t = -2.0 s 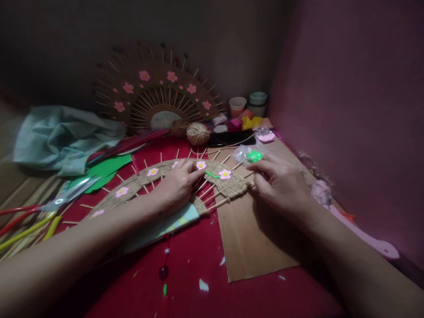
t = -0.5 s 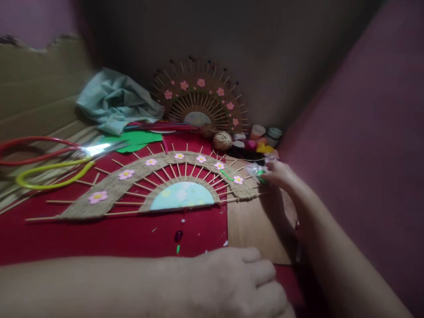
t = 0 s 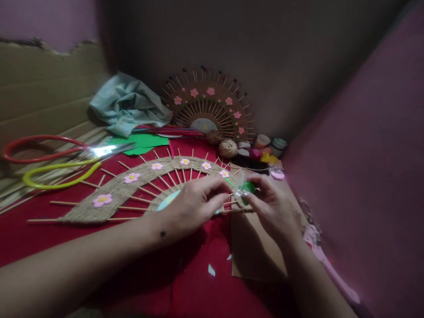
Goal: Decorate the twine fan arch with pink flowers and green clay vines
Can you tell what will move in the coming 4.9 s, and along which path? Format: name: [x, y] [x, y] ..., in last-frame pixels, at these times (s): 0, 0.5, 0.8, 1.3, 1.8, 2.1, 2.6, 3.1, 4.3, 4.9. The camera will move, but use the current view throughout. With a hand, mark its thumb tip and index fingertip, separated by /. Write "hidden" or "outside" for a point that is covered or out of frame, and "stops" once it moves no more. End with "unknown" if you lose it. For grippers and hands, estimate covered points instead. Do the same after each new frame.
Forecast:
green clay in clear plastic bag: [246, 188] [239, 198] [230, 209] [226, 212] [229, 218] [229, 217] [235, 216] [232, 219] [234, 220] [243, 212]
left hand: [228, 195]/[231, 198] [230, 195]/[229, 191] [231, 195]/[229, 189] [225, 215]/[227, 218] [228, 215]/[225, 217] [224, 206]/[220, 215] [225, 204]/[218, 213] [229, 214]/[226, 222] [227, 217]/[226, 221] [228, 200]/[222, 203]
right hand: [246, 191]/[245, 183] [239, 203]/[237, 194] [230, 214]/[225, 199] [226, 220]/[219, 206] [222, 224]/[222, 194] [223, 223]/[223, 193] [238, 203]/[235, 205] [233, 205]/[228, 207] [230, 210]/[230, 212] [238, 202]/[241, 200]

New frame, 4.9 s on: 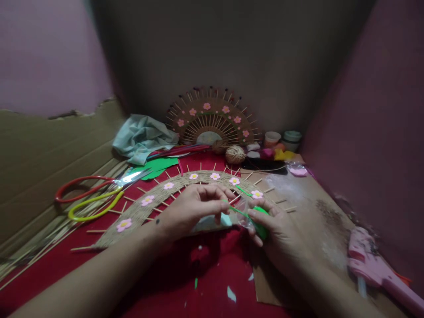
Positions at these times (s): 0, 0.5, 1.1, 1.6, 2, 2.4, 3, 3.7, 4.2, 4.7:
green clay in clear plastic bag: [256, 221] [256, 220] [264, 217] [290, 190] stops
small piece of green clay: [227, 204] [217, 185] [214, 184] [224, 191] [241, 204] hidden hidden [262, 205] [273, 214] [294, 226]
left hand: [232, 209]/[227, 214] [217, 183]/[220, 187] [223, 193]/[218, 187] [223, 191]/[223, 194] [236, 212]/[248, 206] [232, 220]/[249, 206] [231, 209]/[245, 206] [241, 251]/[260, 247] [240, 250]/[257, 254] [239, 249]/[259, 251]
right hand: [246, 210]/[253, 207] [247, 209]/[253, 205] [259, 206]/[263, 199] [288, 176]/[294, 175] [246, 176]/[232, 192] [237, 196]/[240, 184] [247, 195]/[243, 185] [255, 191]/[252, 189] [271, 211]/[262, 199] [292, 213]/[283, 219]

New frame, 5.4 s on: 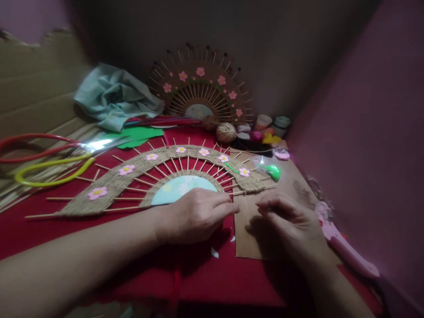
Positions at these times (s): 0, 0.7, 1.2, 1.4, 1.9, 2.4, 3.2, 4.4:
small piece of green clay: hidden hidden [269, 232] hidden hidden hidden [257, 219] [254, 228]
right hand: [260, 208]/[260, 206] [262, 220]/[247, 219] [271, 234]/[266, 218] [277, 241]/[268, 232] [270, 244]/[258, 229] [259, 252]/[258, 227] [246, 243]/[258, 210] [246, 277]/[259, 226]

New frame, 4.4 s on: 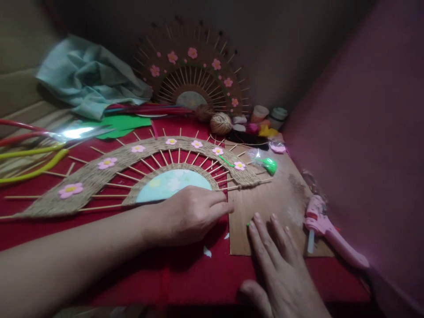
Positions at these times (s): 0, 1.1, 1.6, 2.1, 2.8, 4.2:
small piece of green clay: [249, 224] [246, 227] [253, 228] [257, 219] hidden [250, 220]
left hand: [223, 212]/[230, 212] [222, 211]/[231, 213] [223, 211]/[229, 214] [221, 211]/[230, 212] [265, 280]/[251, 216] [259, 267]/[247, 209]
right hand: [240, 275]/[255, 224] [221, 299]/[244, 234] [221, 298]/[231, 231] [227, 269]/[235, 214] [242, 257]/[249, 215] [238, 239]/[250, 199]

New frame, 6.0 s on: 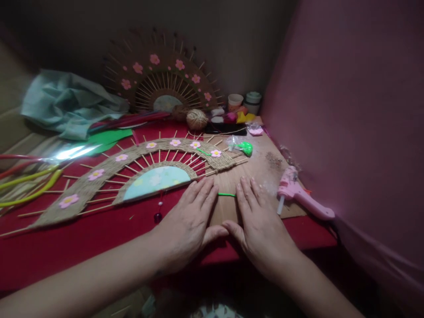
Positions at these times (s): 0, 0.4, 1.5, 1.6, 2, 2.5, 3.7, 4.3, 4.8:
small piece of green clay: [226, 194] [222, 194] hidden hidden [216, 198] [219, 189] [225, 192] [223, 190] [224, 187]
left hand: [230, 229]/[218, 187] [231, 232]/[221, 190] [224, 233]/[218, 191] [223, 237]/[217, 193] [223, 240]/[217, 194] [216, 218]/[207, 183] [229, 237]/[222, 191] [227, 236]/[225, 186] [234, 247]/[229, 195]
right hand: [222, 219]/[237, 185] [213, 218]/[222, 186] [209, 222]/[217, 188] [210, 225]/[216, 190] [210, 226]/[216, 192] [221, 208]/[228, 181] [217, 215]/[226, 185] [214, 222]/[226, 186] [214, 220]/[225, 187]

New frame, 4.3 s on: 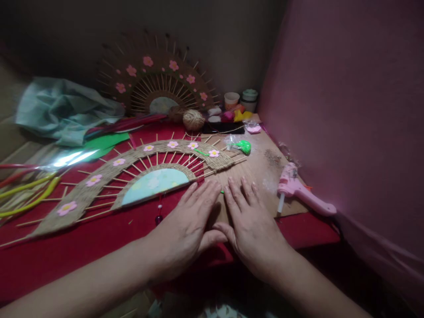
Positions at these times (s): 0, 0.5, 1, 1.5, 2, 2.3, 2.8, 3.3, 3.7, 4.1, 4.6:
left hand: [227, 237]/[224, 187] [235, 248]/[228, 195] [212, 203]/[207, 168] [235, 237]/[229, 191] [230, 240]/[229, 196] [215, 215]/[213, 175] [225, 245]/[223, 198] [220, 218]/[217, 179] [224, 242]/[225, 194] [203, 194]/[208, 169] [214, 215]/[222, 192]
right hand: [214, 224]/[225, 187] [214, 221]/[224, 187] [227, 217]/[238, 182] [215, 218]/[224, 185] [218, 220]/[227, 188] [227, 218]/[240, 184] [221, 229]/[233, 194] [215, 212]/[228, 179] [209, 228]/[221, 190] [224, 205]/[235, 174] [213, 218]/[221, 186]

